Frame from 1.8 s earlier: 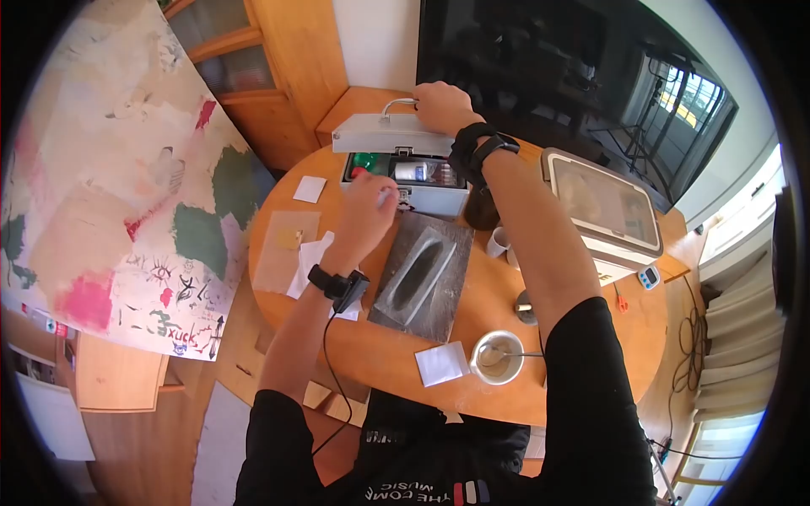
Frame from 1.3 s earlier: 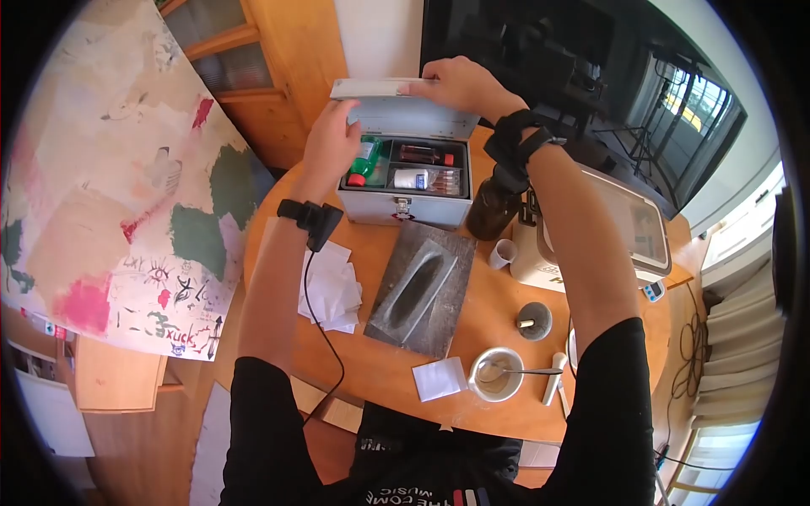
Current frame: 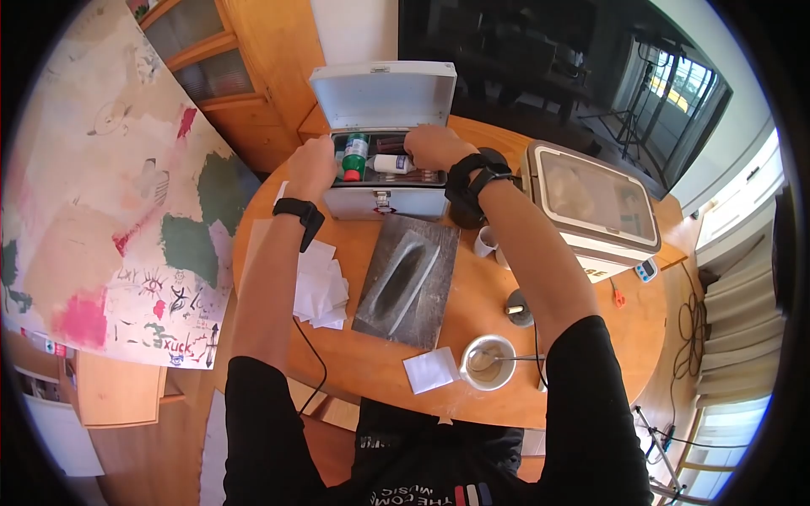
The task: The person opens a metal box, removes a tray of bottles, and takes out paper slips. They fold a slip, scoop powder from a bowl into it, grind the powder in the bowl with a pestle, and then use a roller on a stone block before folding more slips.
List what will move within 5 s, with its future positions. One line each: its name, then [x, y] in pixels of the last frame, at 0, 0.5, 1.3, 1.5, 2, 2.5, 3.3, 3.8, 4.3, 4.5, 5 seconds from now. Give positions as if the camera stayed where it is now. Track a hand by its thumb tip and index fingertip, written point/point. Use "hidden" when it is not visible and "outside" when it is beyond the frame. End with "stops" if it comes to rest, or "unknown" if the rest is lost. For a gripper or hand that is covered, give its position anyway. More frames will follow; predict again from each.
gray tray of bottles: [386, 158] [382, 150] [489, 270] [568, 337] [634, 376] [627, 354] [629, 352] stops
left hand: [329, 158]/[325, 153] [323, 149]/[319, 146] [386, 231]/[383, 206] [452, 286]/[449, 266] [358, 168]/[358, 170] [380, 160]/[385, 157] [381, 175]/[388, 167] [380, 163]/[383, 148] [386, 184]/[387, 176] [384, 171]/[389, 160] [377, 148]/[379, 134]
right hand: [420, 156]/[417, 156] [419, 146]/[414, 144] [548, 289]/[549, 287] [618, 377]/[621, 375] [636, 408]/[636, 409] [631, 383]/[632, 384] [637, 374]/[640, 367] [618, 376]/[638, 352] stops

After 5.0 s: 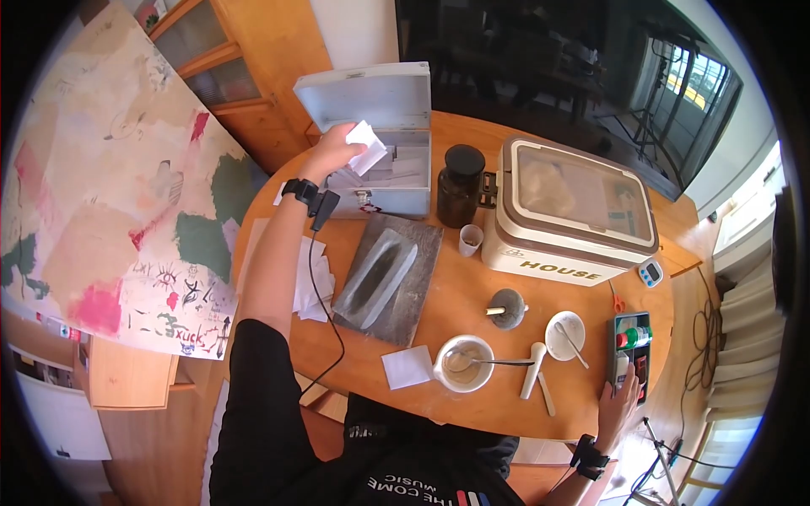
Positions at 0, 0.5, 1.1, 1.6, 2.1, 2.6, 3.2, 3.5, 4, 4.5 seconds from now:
stack of white paper packets: [364, 148] [374, 149] [308, 305] [316, 335] stops
white folded paper packet: hidden hidden hidden hidden [307, 346] [426, 411] [456, 404] [452, 406] [451, 359] [469, 364]
left hand: [363, 150]/[366, 136] [372, 147]/[368, 135] [304, 302]/[303, 291] [320, 349]/[290, 316] [311, 360]/[287, 332] [427, 427]/[429, 400] [444, 419]/[460, 392] [446, 420]/[458, 396] [432, 372]/[459, 346] [460, 363]/[478, 353]
right hand: [611, 388]/[634, 363] [610, 391]/[634, 365] [620, 403]/[638, 388] [507, 411]/[511, 397] [475, 414]/[477, 400] [444, 418]/[445, 396] [465, 415]/[469, 388] [462, 411]/[465, 385] [504, 397]/[515, 378] [506, 404]/[515, 385]

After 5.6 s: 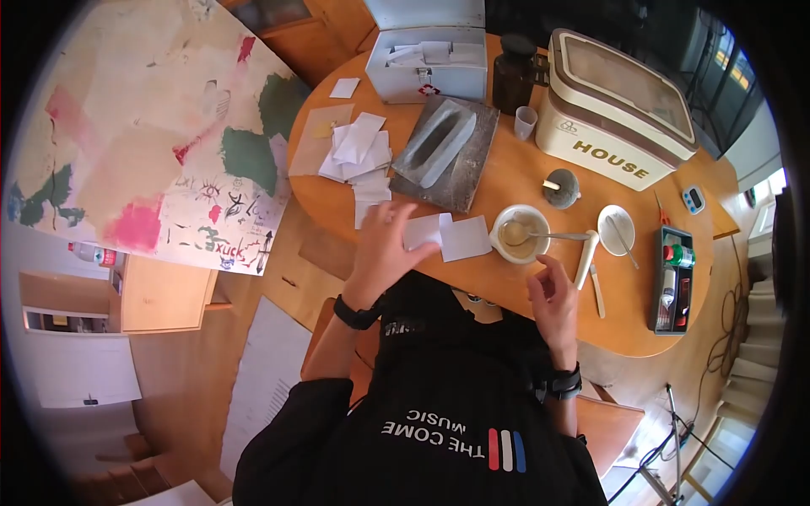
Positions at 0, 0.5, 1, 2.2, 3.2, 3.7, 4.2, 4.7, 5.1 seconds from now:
white folded paper packet: hidden [360, 203] [459, 249] [497, 291] [525, 235] [541, 241] [512, 234] [517, 236] [528, 234]
metal spoon: [547, 235] [547, 235] [547, 235] [547, 235] [547, 235] [547, 235] [542, 245] [555, 241] [635, 255]
left hand: [429, 240]/[405, 202] [368, 211]/[349, 197] [444, 254]/[448, 229] [487, 297]/[500, 266] [501, 229]/[528, 210] [528, 227]/[543, 220] [485, 228]/[512, 209] [490, 234]/[517, 212] [501, 242]/[522, 215]
right hand: [533, 279]/[537, 258] [494, 277]/[494, 257] [487, 248]/[488, 211] [506, 291]/[505, 259] [575, 273]/[588, 249] [570, 256]/[576, 236] [550, 268]/[553, 256] [566, 266]/[568, 254] [640, 267]/[640, 263]

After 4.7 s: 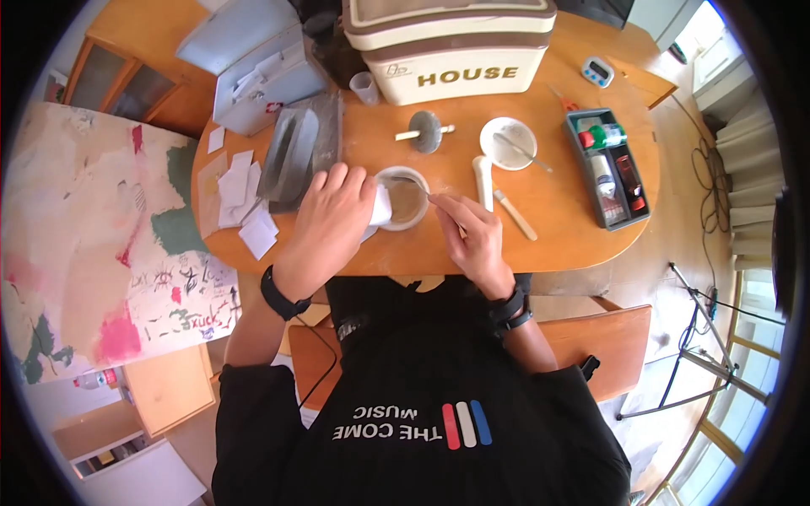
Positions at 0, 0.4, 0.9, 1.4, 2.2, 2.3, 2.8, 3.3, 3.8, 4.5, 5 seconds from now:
white folded paper packet: [378, 205] [394, 197] [400, 196] [288, 221] [262, 227] stops
metal spoon: [421, 191] [536, 160] [530, 159] stops
white pestle: [483, 183] [483, 183] [483, 183] [483, 183] [483, 183] [478, 183] [436, 202] [410, 192] [391, 207] [408, 194] [407, 193]
left hand: [352, 216]/[366, 183] [369, 217]/[374, 183] [379, 215]/[386, 183] [289, 243]/[260, 222] [278, 225]/[247, 220] [311, 229]/[277, 213] [417, 231]/[370, 171] stops
right hand: [446, 210]/[439, 197] [549, 169]/[547, 165] [543, 177]/[555, 168] [560, 200]/[576, 184] [472, 206]/[484, 188] [475, 200]/[483, 182] [437, 209]/[442, 199] [405, 197]/[409, 184] [389, 208]/[390, 196] [406, 201]/[403, 188] [403, 202]/[402, 189]

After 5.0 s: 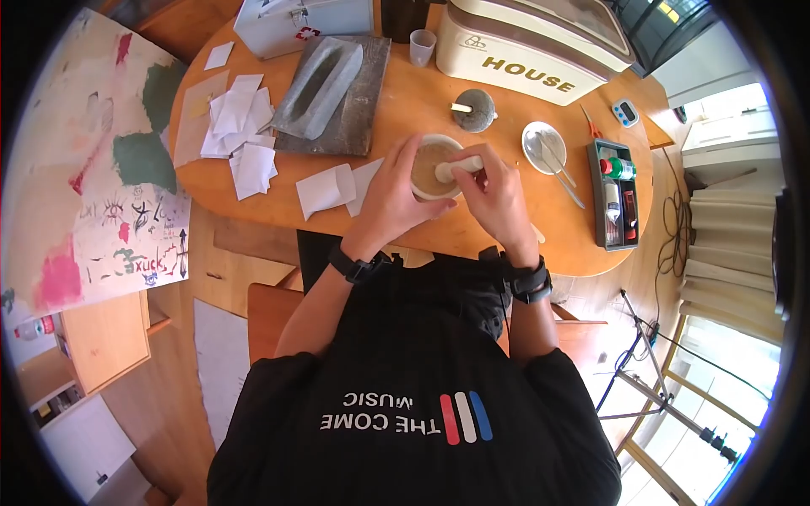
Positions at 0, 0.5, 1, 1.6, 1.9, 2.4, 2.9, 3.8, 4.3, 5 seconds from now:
white pestle: [458, 167] [451, 155] [450, 161] [449, 163] [450, 175] [452, 167] [448, 156] [451, 173] [458, 175] [445, 151]
left hand: [449, 202]/[423, 135] [449, 202]/[424, 137] [453, 204]/[431, 140] [450, 199]/[430, 148] [447, 198]/[429, 148] [445, 201]/[424, 153] stops
right hand: [455, 174]/[458, 161] [452, 158]/[454, 146] [452, 164]/[454, 155] [444, 171]/[446, 160] [446, 182]/[449, 171] [448, 169]/[455, 157] [441, 161]/[448, 150] [446, 176]/[450, 166] [454, 175]/[460, 165] [440, 155]/[447, 146]

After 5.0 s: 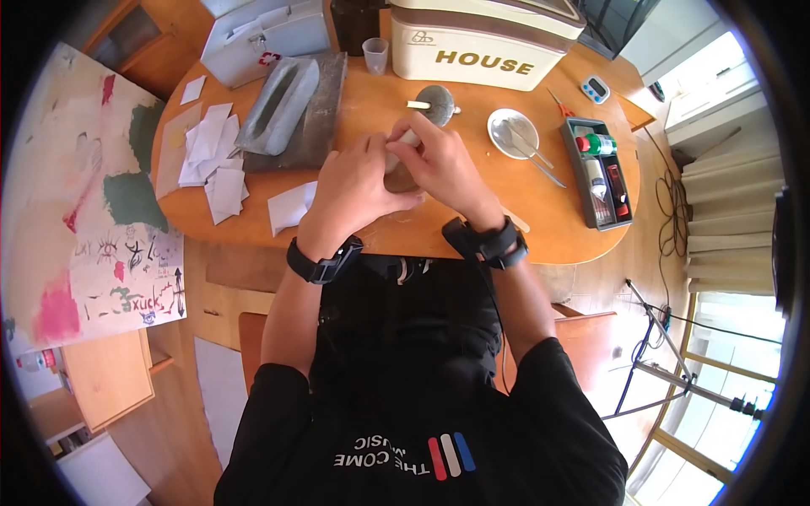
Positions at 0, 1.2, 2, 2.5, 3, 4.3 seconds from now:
white pestle: [401, 145] [412, 147] [412, 165] [416, 166] [420, 164] [396, 150]
right hand: [396, 149]/[402, 139] [410, 142]/[415, 135] [408, 159]/[416, 149] [409, 157]/[417, 148] [414, 158]/[421, 149] [390, 142]/[398, 136]

